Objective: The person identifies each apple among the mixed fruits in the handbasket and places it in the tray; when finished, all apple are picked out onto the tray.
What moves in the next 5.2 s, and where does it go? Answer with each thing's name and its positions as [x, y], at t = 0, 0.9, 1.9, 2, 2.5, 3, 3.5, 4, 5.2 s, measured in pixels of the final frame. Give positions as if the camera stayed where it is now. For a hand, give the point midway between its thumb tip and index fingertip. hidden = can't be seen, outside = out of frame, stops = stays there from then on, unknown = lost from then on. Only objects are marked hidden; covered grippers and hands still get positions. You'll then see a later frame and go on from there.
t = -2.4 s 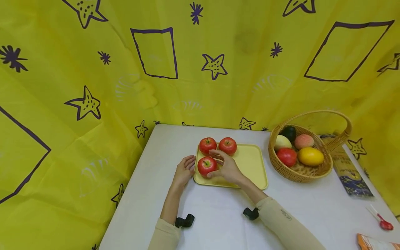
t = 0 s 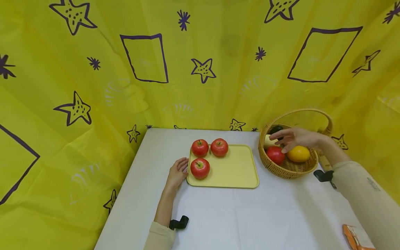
red apple: [275, 155] [274, 154] [277, 157] [277, 157] [276, 156] [276, 149] [276, 148] [274, 149] [254, 150]
right hand: [280, 144] [278, 153] [275, 152] [276, 153] [278, 151] [283, 141] [283, 138] [281, 141] [262, 142]

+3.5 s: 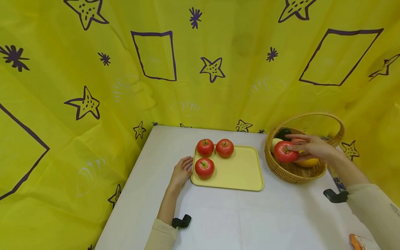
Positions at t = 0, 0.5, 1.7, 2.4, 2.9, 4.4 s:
red apple: [286, 152] [284, 153] [263, 152] [251, 154] [243, 156] [228, 168]
right hand: [291, 142] [290, 144] [270, 145] [257, 146] [250, 147] [234, 158]

